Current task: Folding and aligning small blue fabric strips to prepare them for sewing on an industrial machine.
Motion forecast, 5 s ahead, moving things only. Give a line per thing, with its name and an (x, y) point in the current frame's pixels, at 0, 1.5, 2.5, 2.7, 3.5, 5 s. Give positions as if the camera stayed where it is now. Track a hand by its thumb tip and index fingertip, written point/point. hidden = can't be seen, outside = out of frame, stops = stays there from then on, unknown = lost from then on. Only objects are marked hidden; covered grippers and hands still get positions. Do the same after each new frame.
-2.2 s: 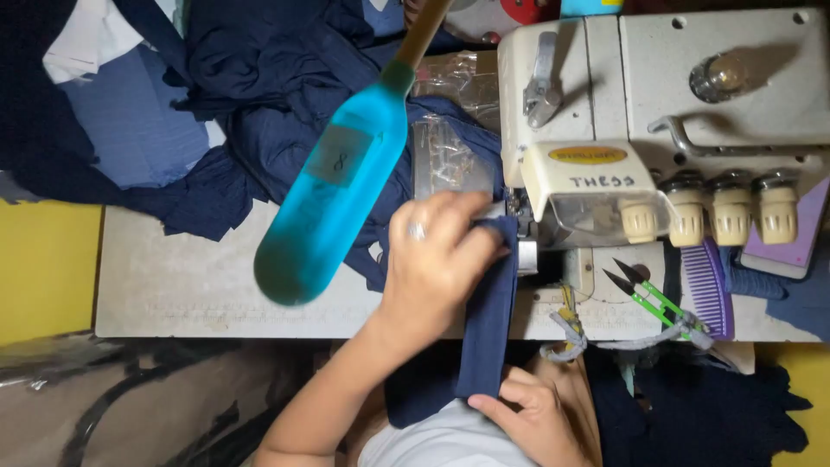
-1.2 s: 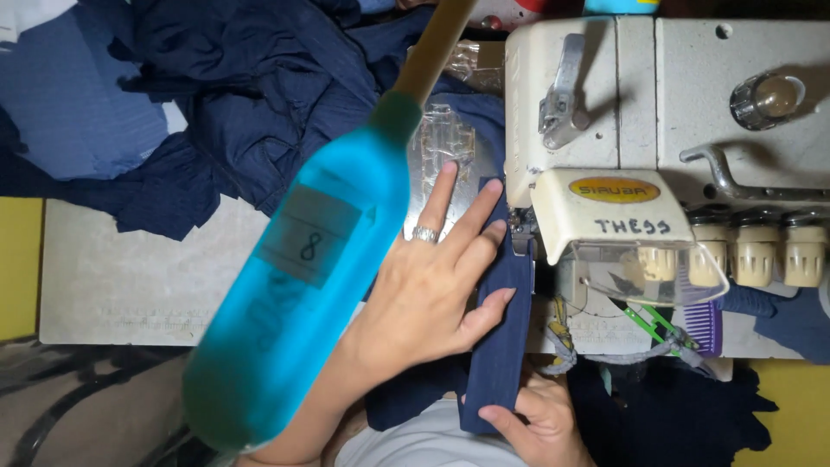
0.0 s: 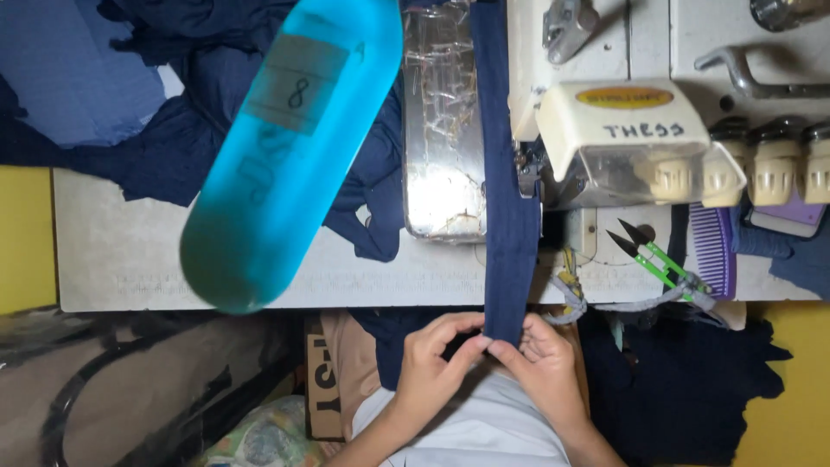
navy blue sleeveless garment: (511, 253) (508, 253) (507, 309) (502, 282) (460, 203) (442, 207)
left hand: (485, 338)/(484, 323) (461, 186)/(466, 149) (462, 319)/(464, 296) (457, 293)/(460, 264) (454, 113)/(420, 114) (465, 304)/(458, 312)
right hand: (491, 346)/(495, 323) (493, 276)/(528, 251) (551, 361)/(550, 342) (544, 340)/(545, 320) (527, 241)/(519, 218) (560, 279)/(465, 272)

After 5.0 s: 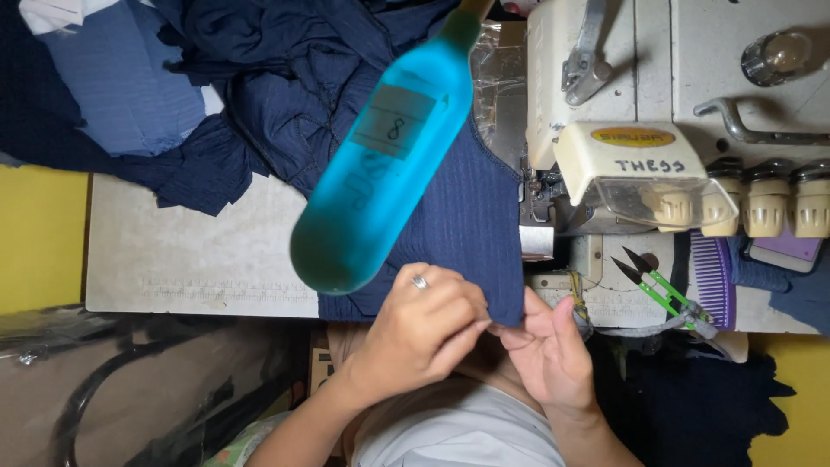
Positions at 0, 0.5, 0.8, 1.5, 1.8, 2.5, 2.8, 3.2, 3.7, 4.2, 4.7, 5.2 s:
navy blue sleeveless garment: (460, 227) (450, 198) (436, 199) stops
green thread snips: (664, 293) (664, 293) (664, 293) (664, 293) (664, 293) (664, 293) (658, 283) (648, 297) (567, 343) (682, 282) (689, 294) (689, 294)
long navy fabric strip with flared end: hidden hidden hidden hidden hidden (320, 335) (459, 309) (503, 285) (519, 298) (422, 316) (406, 301) (438, 365)
long navy fabric strip: hidden hidden hidden hidden outside (477, 386) (559, 412) (577, 396) (527, 378) (527, 390) (496, 417) (479, 333)
left hand: (483, 316)/(476, 323) (458, 80)/(452, 70) (435, 181)/(430, 175) (551, 362)/(556, 362) (612, 449)/(617, 439) (249, 452)/(265, 457) (460, 359)/(480, 273) (514, 381)/(542, 253) (512, 391)/(558, 288) (436, 422)/(451, 424) (387, 208)/(407, 191) (457, 222)/(500, 202)
right hand: (571, 298)/(481, 288) (485, 301)/(488, 272) (577, 357)/(575, 353) (665, 389)/(662, 394) outside (654, 440)/(632, 421) (659, 296)/(671, 274) (650, 306)/(643, 299) (562, 347)/(568, 328) (654, 284)/(681, 265) (482, 421)/(520, 429) (479, 331)/(475, 295)

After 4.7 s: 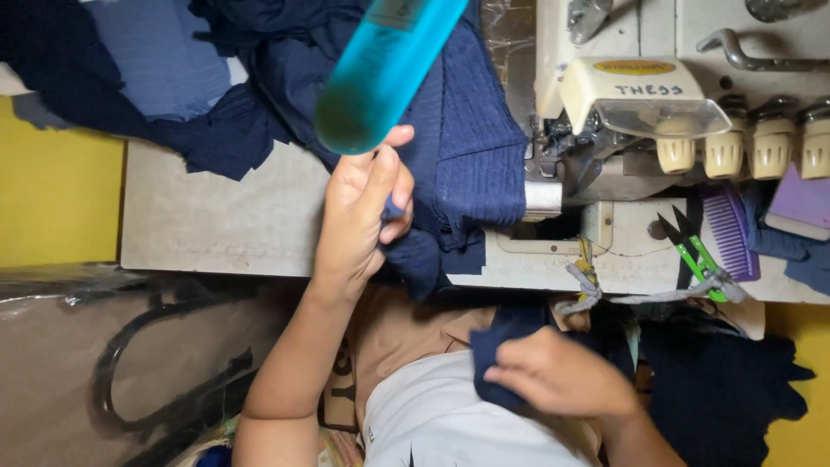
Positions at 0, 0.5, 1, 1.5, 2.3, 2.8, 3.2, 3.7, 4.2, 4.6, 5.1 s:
long navy fabric strip with flared end: (415, 259) (445, 319) (445, 319) (445, 319) (491, 355) (402, 171) (423, 171) (251, 173) (261, 162) (252, 167) (250, 160)
long navy fabric strip: (499, 363) (484, 276) (569, 311) (486, 401) (483, 389) stops
left hand: (397, 151)/(416, 140) (463, 165)/(505, 148) (413, 377)/(424, 365) (366, 395)/(365, 397) (497, 351)/(498, 358) (265, 79)/(274, 77) (308, 57)/(302, 7) (518, 220)/(517, 218) (500, 211)/(517, 198) (486, 217)/(506, 217) (469, 213)/(493, 212)
right hand: (487, 372)/(523, 381) (485, 286)/(482, 252) (748, 249)/(791, 251) (641, 414)/(651, 415) (520, 391)/(509, 350) (581, 300)/(578, 277) (598, 217)/(572, 221) (588, 233)/(540, 217) (537, 214)/(533, 233) (548, 220)/(516, 224) (523, 218)/(511, 217)

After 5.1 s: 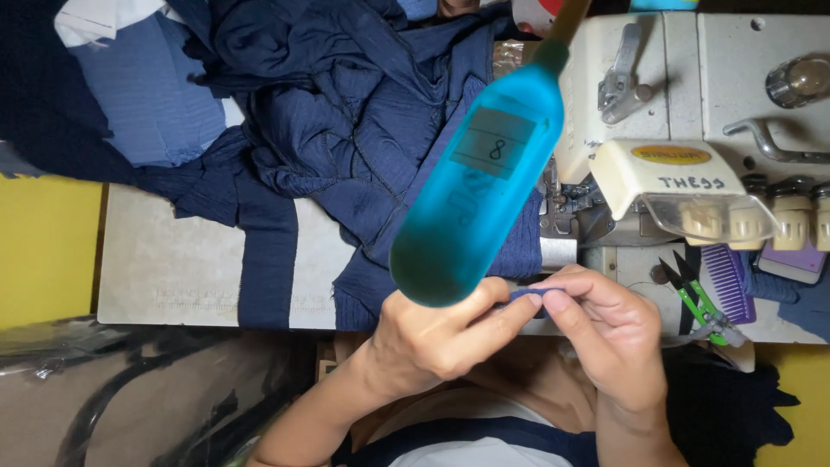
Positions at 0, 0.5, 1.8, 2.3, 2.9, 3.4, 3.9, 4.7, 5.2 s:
navy blue sleeveless garment: (389, 182) (389, 182) (529, 178) (535, 177) (518, 159) (527, 211) (530, 232) (523, 234) (519, 236)
long navy fabric strip with flared end: (268, 246) (265, 242) (284, 237) (281, 237) (278, 257) stops
left hand: (503, 300)/(529, 299) (464, 231)/(477, 206) (518, 173)/(530, 164) (516, 253)/(539, 216) (553, 264)/(578, 232) (565, 326)/(567, 312) (557, 337)/(551, 326) (549, 324)/(538, 333) (558, 322)/(526, 328)
right hand: (549, 291)/(535, 289) (574, 237)/(576, 268) (558, 234)/(546, 203) (520, 268)/(535, 256) (543, 310)/(552, 284) (552, 326)/(540, 309) (616, 325)/(547, 301) (563, 345)/(545, 314) (543, 349)/(540, 324)

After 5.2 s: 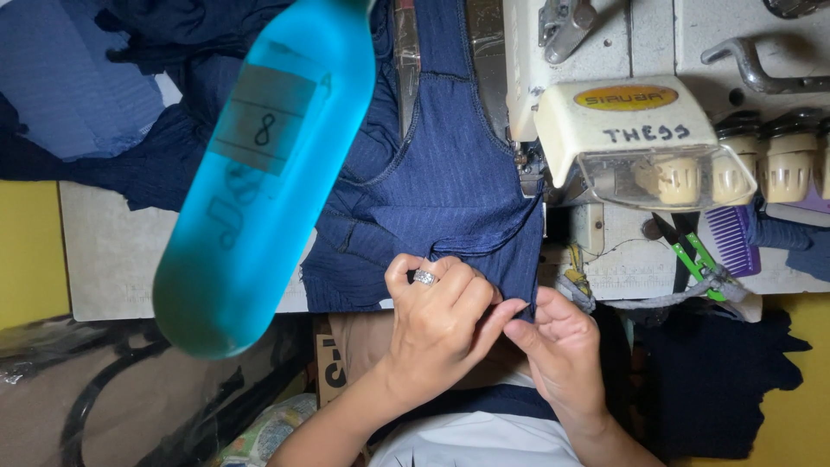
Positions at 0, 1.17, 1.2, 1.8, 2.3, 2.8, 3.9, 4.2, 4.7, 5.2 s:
navy blue sleeveless garment: (454, 208) (454, 211) (454, 211) (458, 217) (448, 184) (448, 167) (438, 133) (428, 113) (453, 80) (402, 181)
left hand: (514, 297)/(482, 305) (498, 325)/(505, 314) (496, 323)/(508, 312) (519, 330)/(524, 319) (509, 267)/(522, 259) (495, 230)/(505, 219) (487, 261)/(515, 225) (471, 238)/(504, 212) (488, 197)/(501, 136) (498, 243)/(491, 193)
right hand: (509, 323)/(508, 295) (531, 306)/(521, 317) (533, 306)/(518, 310) (545, 308)/(524, 321) (519, 323)/(519, 315) (522, 304)/(524, 292) (536, 221)/(523, 262) (534, 197)/(550, 257) (513, 246)/(492, 278) (457, 310)/(461, 296)

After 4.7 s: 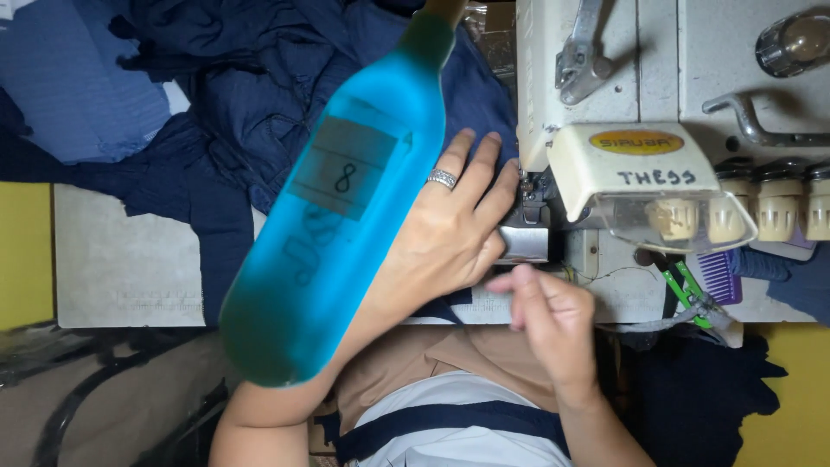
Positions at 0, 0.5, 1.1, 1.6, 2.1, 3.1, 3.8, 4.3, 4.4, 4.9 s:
navy blue sleeveless garment: (467, 110) (414, 203) (424, 235) (471, 244) (453, 277) (453, 287) stops
long navy fabric strip: (454, 415) (454, 415) (454, 415) (454, 415) (450, 433) (477, 438) outside (478, 466) outside outside
left hand: (499, 224)/(513, 166) (510, 269)/(503, 220) (523, 286)/(543, 224) (503, 345)/(495, 279) (308, 342)/(327, 305) (436, 428)/(406, 416) outside/(429, 465) (372, 419)/(374, 409) (376, 404)/(381, 397) (460, 409)/(449, 401)
right hand: (518, 270)/(496, 300) (460, 330)/(465, 316) (497, 336)/(505, 287) (494, 343)/(486, 312) (517, 403)/(517, 400) (522, 402)/(531, 410) outside/(418, 405) (620, 403)/(608, 402) (642, 396)/(631, 400) (510, 379)/(508, 364)

